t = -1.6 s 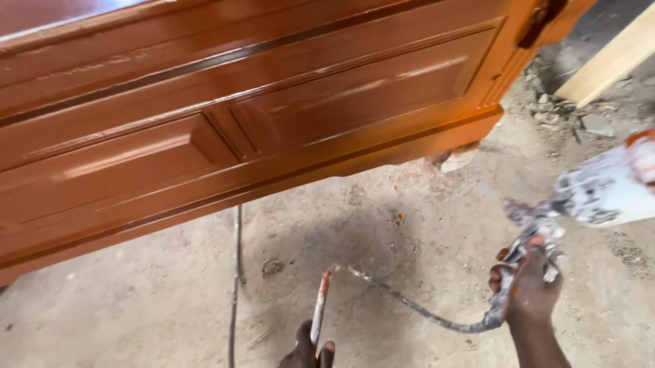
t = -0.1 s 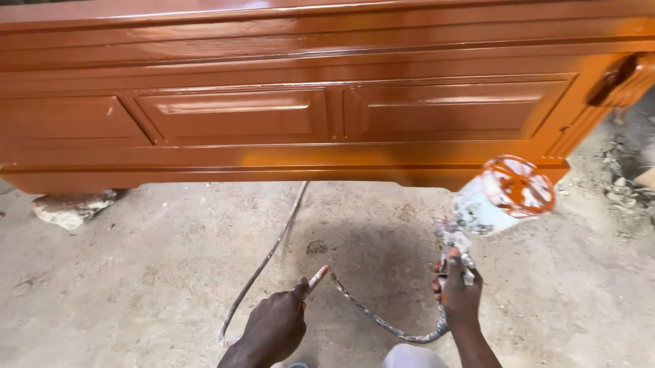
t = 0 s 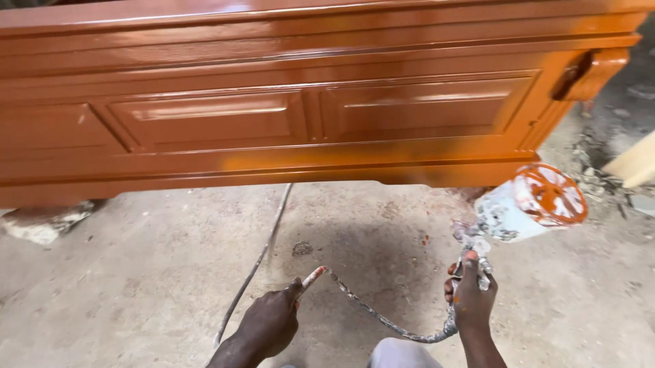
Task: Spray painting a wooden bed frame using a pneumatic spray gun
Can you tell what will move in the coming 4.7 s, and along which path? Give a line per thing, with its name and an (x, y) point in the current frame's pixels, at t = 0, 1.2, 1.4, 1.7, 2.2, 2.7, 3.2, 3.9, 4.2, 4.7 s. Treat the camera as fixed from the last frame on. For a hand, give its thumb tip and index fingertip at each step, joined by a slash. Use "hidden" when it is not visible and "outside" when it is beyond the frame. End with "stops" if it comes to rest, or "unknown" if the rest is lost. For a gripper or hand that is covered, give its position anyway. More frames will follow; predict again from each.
paint spray gun with cup: (496, 223) (436, 228) (480, 229) (561, 245) (534, 249) (511, 250) (585, 262) (493, 234) (452, 229) (451, 230)
paint-stained air hose: (345, 290) (340, 297) (353, 297) (383, 290) (381, 300) (372, 295) (395, 285) (371, 290) (354, 290) (355, 288)
left hand: (294, 304)/(301, 281) (300, 306)/(307, 289) (311, 304)/(316, 288) (328, 302)/(333, 290) (330, 301)/(338, 298) (329, 292)/(339, 287) (341, 298)/(349, 291) (326, 302)/(338, 285) (328, 297)/(331, 285) (328, 295)/(328, 283)
right hand: (473, 252)/(454, 271) (424, 261)/(417, 270) (462, 259)/(445, 277) (528, 269)/(506, 283) (508, 281)/(484, 297) (489, 280)/(464, 288) (544, 286)/(540, 294) (478, 260)/(458, 279) (441, 258)/(431, 274) (438, 256)/(431, 267)

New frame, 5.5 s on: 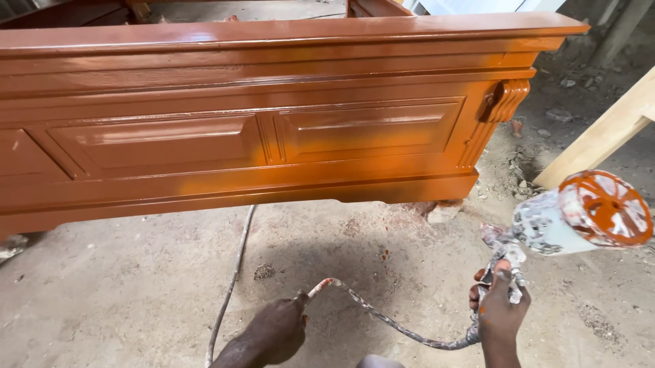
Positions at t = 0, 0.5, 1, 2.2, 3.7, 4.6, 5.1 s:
paint spray gun with cup: (535, 231) (508, 215) (423, 202) (495, 181) (523, 142) (602, 41) (475, 36)
paint-stained air hose: (353, 295) (350, 295) (324, 299) (345, 289) (358, 283) (385, 254) (358, 247)
left hand: (307, 317)/(306, 304) (309, 318)/(305, 306) (289, 320)/(283, 311) (315, 322)/(305, 304) (320, 317)/(308, 296) (331, 292)/(331, 275) (311, 282)/(308, 274)
right hand: (506, 266)/(514, 278) (490, 247)/(485, 265) (412, 237)/(401, 262) (475, 222)/(501, 240) (496, 185)/(489, 213) (591, 91)/(583, 117) (476, 71)/(465, 122)

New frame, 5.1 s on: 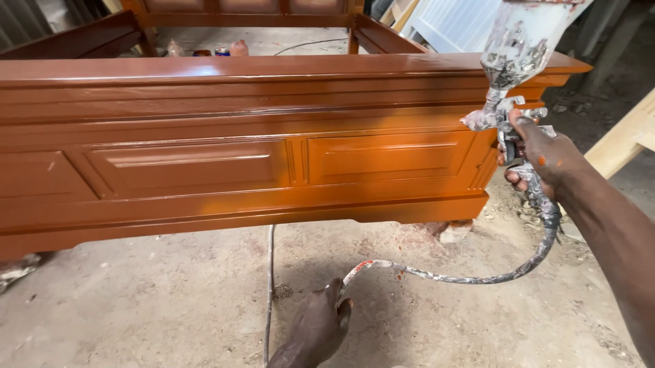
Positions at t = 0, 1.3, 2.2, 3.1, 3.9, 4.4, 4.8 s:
paint spray gun with cup: (510, 77) (461, 189) (616, 195) (454, 194) (573, 203) (583, 216) outside
paint-stained air hose: (394, 267) (353, 279) (400, 281) hidden hidden (363, 284) (384, 271)
left hand: (350, 302)/(345, 294) (331, 312)/(318, 303) (359, 312)/(350, 302) unknown
right hand: (510, 106)/(499, 151) (445, 219)/(430, 236) (572, 233)/(588, 249) (446, 229)/(427, 243) (528, 223)/(528, 239) (536, 236)/(533, 250) (614, 196)/(575, 202)

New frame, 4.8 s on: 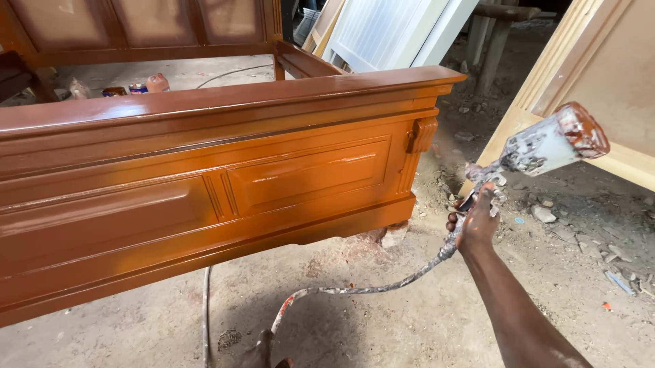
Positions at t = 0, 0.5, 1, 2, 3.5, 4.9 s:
paint spray gun with cup: (520, 158) (516, 173) (496, 197) (520, 189) (309, 257) (469, 235)
paint-stained air hose: (325, 290) (326, 297) (318, 312) (336, 316) outside (325, 349)
left hand: (291, 359)/(272, 335) (292, 361)/(273, 342) outside/(267, 351) outside/(278, 352) outside/(260, 362) outside/(288, 337)
right hand: (492, 183)/(468, 193) (490, 194)/(477, 211) (475, 215)/(459, 231) (494, 218)/(487, 242) (314, 293)/(321, 312) (453, 261)/(459, 277)

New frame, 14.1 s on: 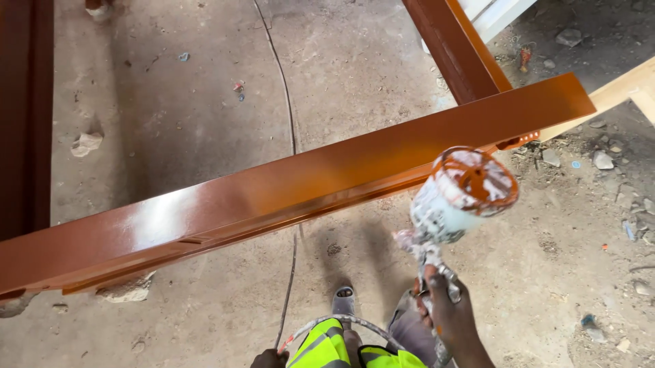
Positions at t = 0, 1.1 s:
paint spray gun with cup: (440, 220) outside
right hand: (432, 269)/(415, 292) outside

